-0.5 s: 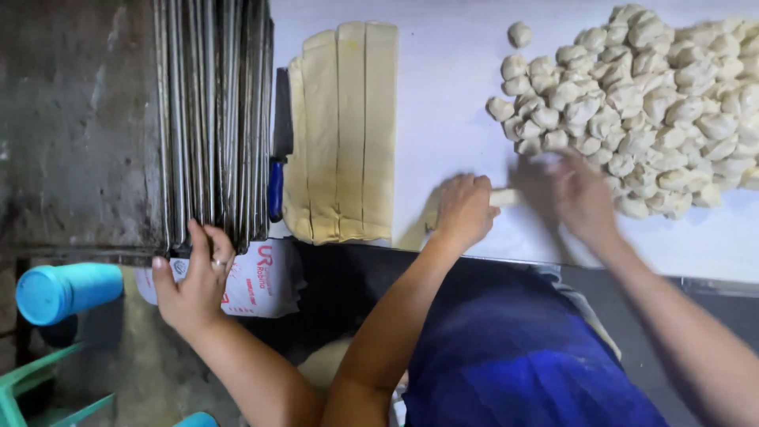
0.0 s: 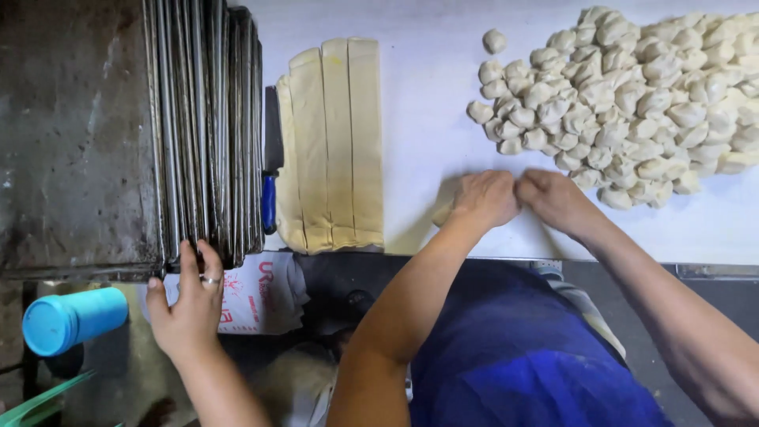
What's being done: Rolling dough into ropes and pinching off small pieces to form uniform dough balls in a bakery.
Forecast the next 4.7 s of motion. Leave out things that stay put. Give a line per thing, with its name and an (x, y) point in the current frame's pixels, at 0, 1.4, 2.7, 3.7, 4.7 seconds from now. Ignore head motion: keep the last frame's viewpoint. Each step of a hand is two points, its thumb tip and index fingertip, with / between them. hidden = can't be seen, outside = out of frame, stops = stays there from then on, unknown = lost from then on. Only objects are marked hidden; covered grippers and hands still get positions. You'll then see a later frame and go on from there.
short dough rope: (474, 202) (476, 203) hidden (459, 204) (462, 204)
left hand: (512, 186)/(504, 191) (482, 211)/(475, 197) (472, 211)/(468, 201) (459, 218)/(454, 186) (460, 218)/(453, 181)
right hand: (517, 199)/(514, 212) (501, 181)/(502, 177) (465, 188)/(470, 193) (473, 183)/(470, 195) (474, 196)/(464, 195)

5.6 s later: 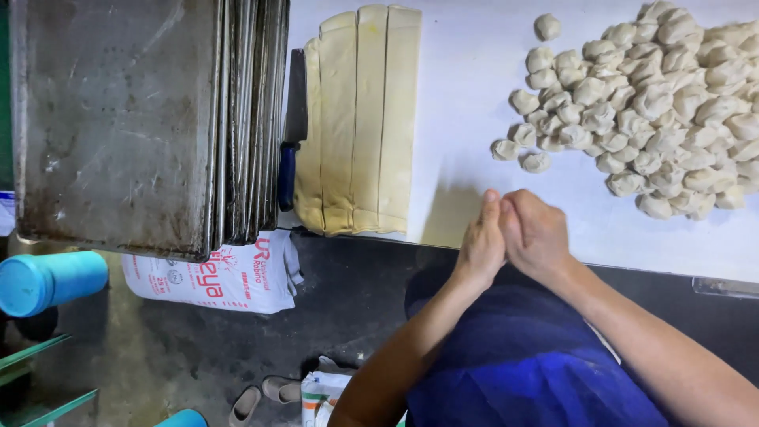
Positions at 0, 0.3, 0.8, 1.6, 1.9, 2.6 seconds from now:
left hand: (486, 189)/(515, 228) (515, 174)/(522, 217) (485, 185)/(497, 180) (462, 191)/(472, 184) (470, 197)/(468, 185) outside
right hand: (507, 201)/(502, 207) (542, 174)/(535, 195) (517, 185)/(512, 137) (536, 102)/(537, 96) (409, 97)/(405, 81) (415, 44)/(411, 18)

